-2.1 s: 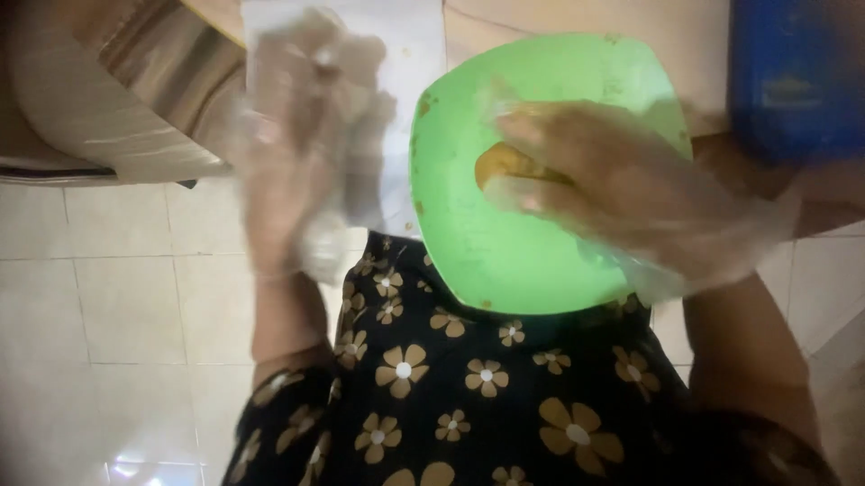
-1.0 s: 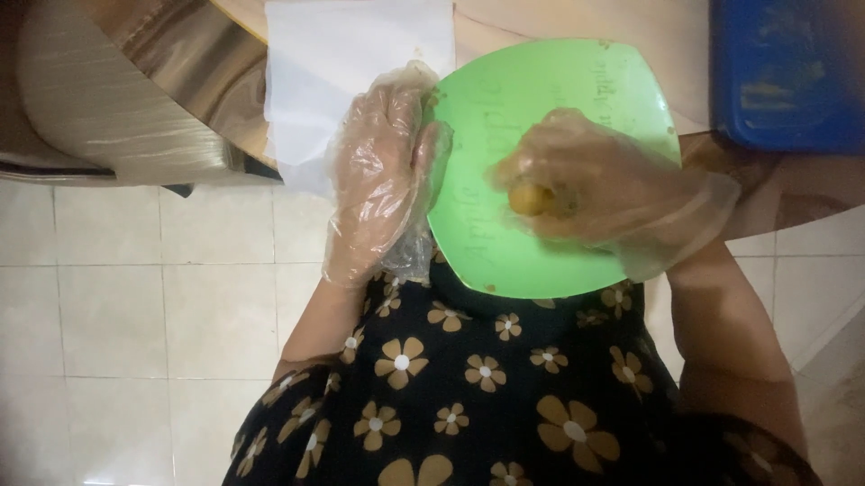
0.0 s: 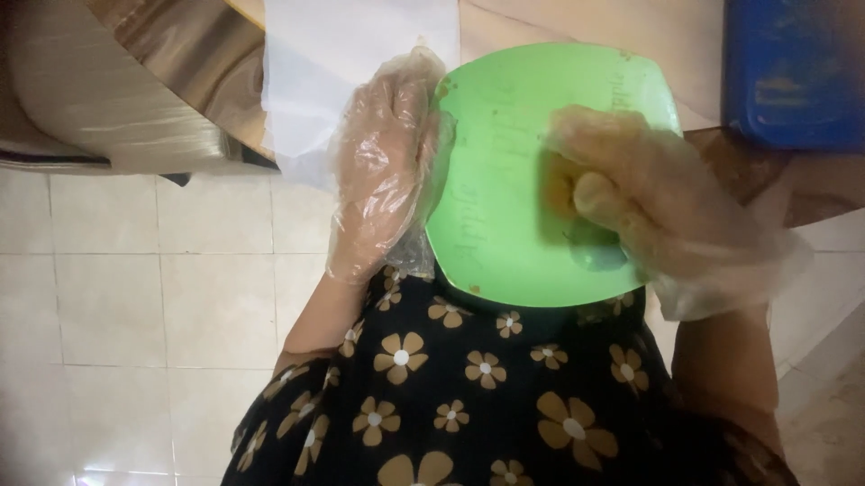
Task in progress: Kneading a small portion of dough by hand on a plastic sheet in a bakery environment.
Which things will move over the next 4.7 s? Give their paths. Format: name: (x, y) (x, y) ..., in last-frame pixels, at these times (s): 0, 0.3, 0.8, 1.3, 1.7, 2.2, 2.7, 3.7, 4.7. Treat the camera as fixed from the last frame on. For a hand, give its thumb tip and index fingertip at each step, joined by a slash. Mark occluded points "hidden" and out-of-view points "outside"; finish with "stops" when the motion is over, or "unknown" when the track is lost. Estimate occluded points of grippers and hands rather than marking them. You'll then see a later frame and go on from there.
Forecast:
yellow-brown lump of dough: (565, 186) (548, 195) (541, 196) (538, 188) (541, 188) (535, 185) (537, 185) (565, 219) (559, 164)
left hand: (432, 111)/(434, 64) (432, 109)/(437, 73) (433, 113)/(435, 74) (423, 105)/(413, 77) (432, 109)/(438, 86) (434, 109)/(436, 75) (425, 102)/(412, 70) (440, 110)/(442, 75) (441, 108)/(464, 103)
right hand: (582, 190)/(555, 217) (544, 179)/(542, 223) (542, 171)/(536, 201) (556, 182)/(548, 219) (558, 210)/(560, 225) (567, 162)/(572, 181) (519, 217)/(519, 146) (543, 255)/(551, 241) (579, 135)/(572, 179)

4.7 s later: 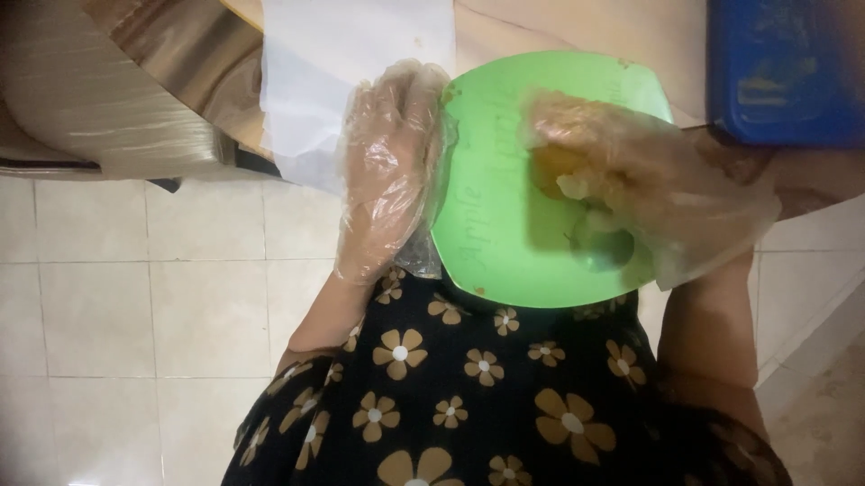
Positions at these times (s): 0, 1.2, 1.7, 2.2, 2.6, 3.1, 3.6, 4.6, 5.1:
yellow-brown lump of dough: (558, 169) (548, 170) (546, 174) (553, 212) (551, 218) (543, 197) (564, 231) (538, 175) (535, 183)
left hand: (443, 114)/(465, 108) (445, 113)/(446, 94) (413, 105)/(445, 109) (438, 99)/(426, 99) (453, 110)/(449, 106) (458, 123)/(451, 64) (456, 121)/(436, 56) (459, 129)/(471, 87) (463, 130)/(472, 85)
right hand: (578, 140)/(573, 183) (606, 129)/(602, 134) (506, 209)/(515, 196) (547, 247)/(516, 192) (542, 254)/(510, 207) (521, 213)/(556, 229) (556, 249)/(517, 206) (573, 181)/(556, 179) (586, 244)/(524, 224)

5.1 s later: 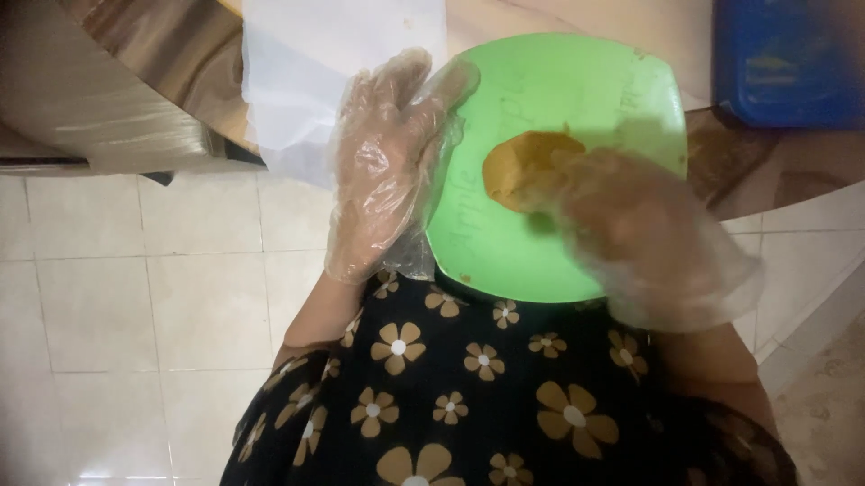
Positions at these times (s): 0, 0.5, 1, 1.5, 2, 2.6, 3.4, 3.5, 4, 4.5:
yellow-brown lump of dough: (530, 171) (528, 176) (518, 174) (513, 176) (513, 189) (522, 202) (568, 236) (574, 244) (574, 189) (538, 169)
right hand: (582, 234)/(519, 214) (564, 168)/(555, 176) (552, 183)/(557, 201) (503, 188)/(513, 161) (493, 224)/(506, 204) (503, 214)/(515, 221) (544, 250)/(601, 260) (558, 263)/(594, 269) (554, 206)/(539, 190) (543, 122)/(529, 126)

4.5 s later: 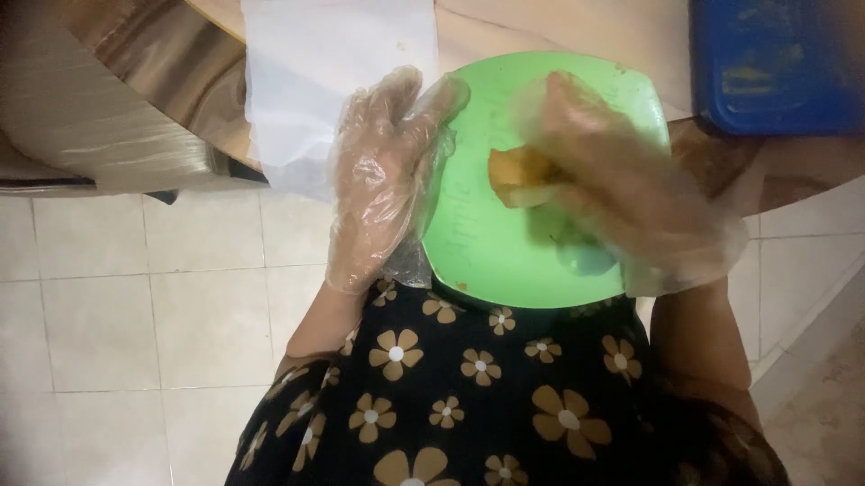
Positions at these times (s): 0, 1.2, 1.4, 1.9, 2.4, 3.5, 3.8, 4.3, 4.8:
yellow-brown lump of dough: (524, 177) (520, 181) (517, 177) (534, 190) (540, 179) stops
left hand: (441, 127)/(451, 87) (441, 132)/(450, 86) (443, 131)/(451, 86) (447, 126)/(453, 83) (448, 130)/(453, 85) (691, 192)/(707, 224) (631, 252)/(665, 264) (638, 322)/(681, 329) (722, 221)/(691, 153)
right hand: (526, 133)/(515, 137) (553, 171)/(563, 160) (499, 188)/(531, 209) (512, 210)/(536, 223) (541, 193)/(549, 198) outside outside outside (860, 150)/outside

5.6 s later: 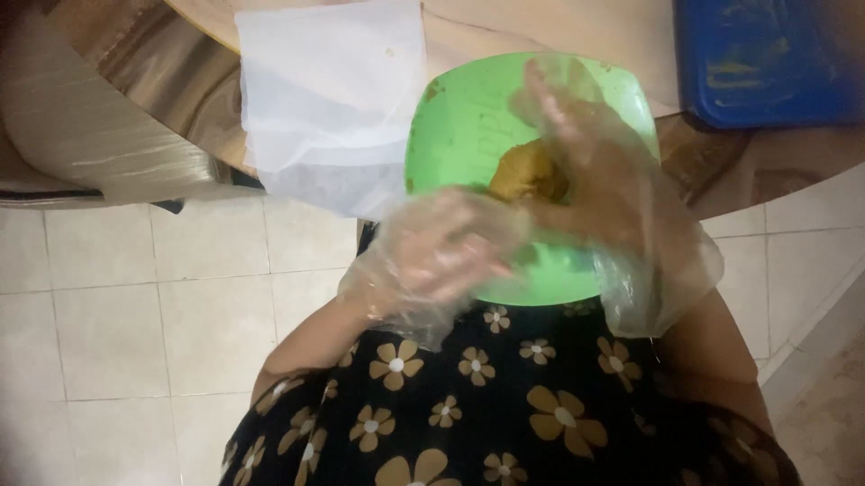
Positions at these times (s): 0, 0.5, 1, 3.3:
yellow-brown lump of dough: (528, 177) (521, 198) (526, 216) (517, 185)
left hand: (498, 311)/(531, 277) (432, 220)/(434, 230) (423, 196)/(430, 200) (425, 199)/(403, 218)
right hand: (501, 195)/(517, 82) (504, 250)/(473, 158) (515, 247)/(505, 219) (535, 213)/(535, 215)

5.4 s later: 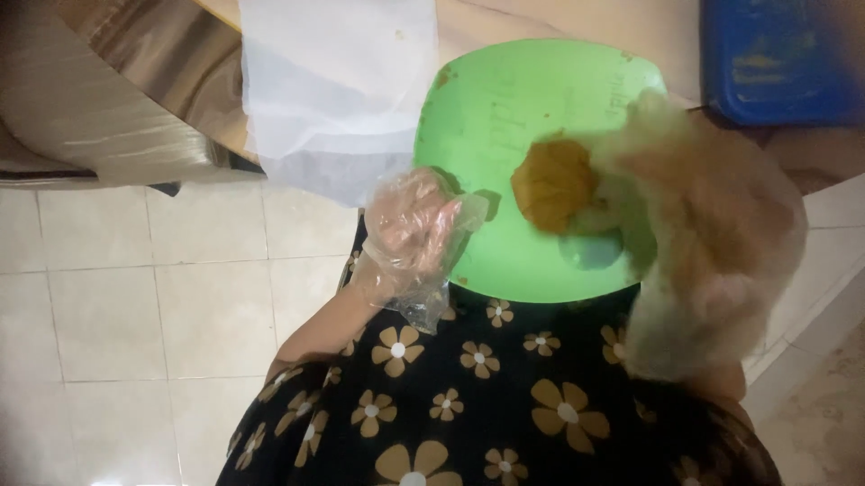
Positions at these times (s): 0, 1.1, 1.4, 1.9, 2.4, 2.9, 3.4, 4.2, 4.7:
yellow-brown lump of dough: (556, 185) (545, 182) (543, 183) (540, 182) (526, 191) (532, 198) (562, 196) (554, 185) (556, 185)
left hand: (484, 190)/(465, 187) (433, 186)/(431, 190) (449, 182)/(465, 193) (421, 188)/(426, 191) (429, 205)/(413, 221) (418, 192)/(403, 200) (449, 188)/(456, 194) (426, 190)/(414, 189) (457, 194)/(458, 197)
right hand: (595, 164)/(597, 158) (522, 229)/(559, 185) (522, 240)/(551, 130) (531, 226)/(549, 169) (503, 239)/(483, 158) (497, 268)/(520, 230) (534, 217)/(496, 180) (574, 163)/(561, 173) (475, 156)/(490, 171)

